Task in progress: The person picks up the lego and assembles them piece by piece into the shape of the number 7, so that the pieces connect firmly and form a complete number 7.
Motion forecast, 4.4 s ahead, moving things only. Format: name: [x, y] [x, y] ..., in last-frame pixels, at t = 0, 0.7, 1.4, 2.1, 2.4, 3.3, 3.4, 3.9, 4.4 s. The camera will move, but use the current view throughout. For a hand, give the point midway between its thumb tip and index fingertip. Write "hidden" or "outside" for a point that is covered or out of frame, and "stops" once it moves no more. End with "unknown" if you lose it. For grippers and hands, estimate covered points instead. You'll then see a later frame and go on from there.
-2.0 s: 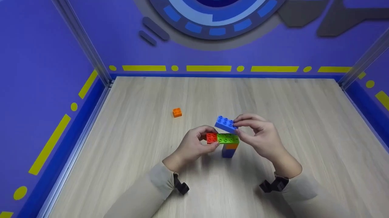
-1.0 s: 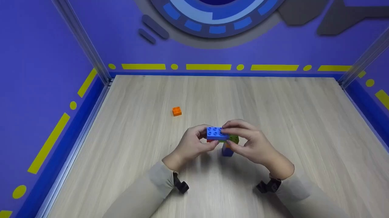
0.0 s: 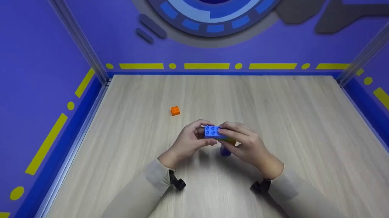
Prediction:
right hand: [220, 138] [221, 139] [220, 139] [220, 139] [221, 139] [224, 109] [219, 106] [199, 99] [185, 104]

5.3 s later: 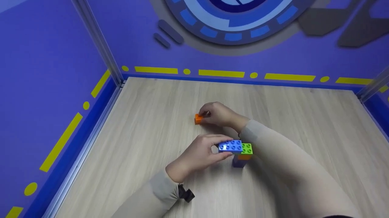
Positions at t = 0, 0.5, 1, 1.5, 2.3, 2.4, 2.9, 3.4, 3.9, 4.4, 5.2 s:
small orange square lego brick: [199, 119] [208, 117] [224, 121] [241, 127] [249, 141] [250, 143] [249, 146] stops
right hand: [202, 121] [211, 120] [226, 124] [244, 130] [254, 143] [254, 145] [251, 149] [250, 149] [250, 149] [250, 150] [252, 153]

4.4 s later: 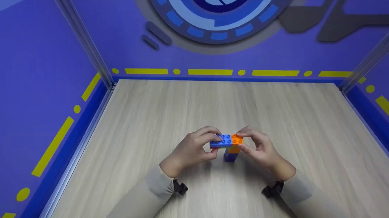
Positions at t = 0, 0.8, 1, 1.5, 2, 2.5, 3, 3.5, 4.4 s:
light blue 2x4 lego brick: [221, 141] [222, 140] [222, 141] [221, 141] [220, 142] [219, 131] [218, 120] [218, 110] [216, 110]
small orange square lego brick: [237, 140] [238, 140] [238, 140] [238, 140] [237, 140] [236, 131] [233, 120] [231, 110] [228, 110]
multicolored lego assembly: [233, 150] [233, 150] [233, 151] [233, 151] [233, 151] [232, 144] [231, 133] [230, 122] [229, 120]
left hand: [221, 148] [222, 146] [222, 146] [219, 146] [215, 146] [213, 138] [212, 125] [213, 115] [212, 114]
right hand: [239, 143] [241, 145] [241, 148] [241, 147] [242, 147] [240, 138] [238, 125] [236, 114] [233, 114]

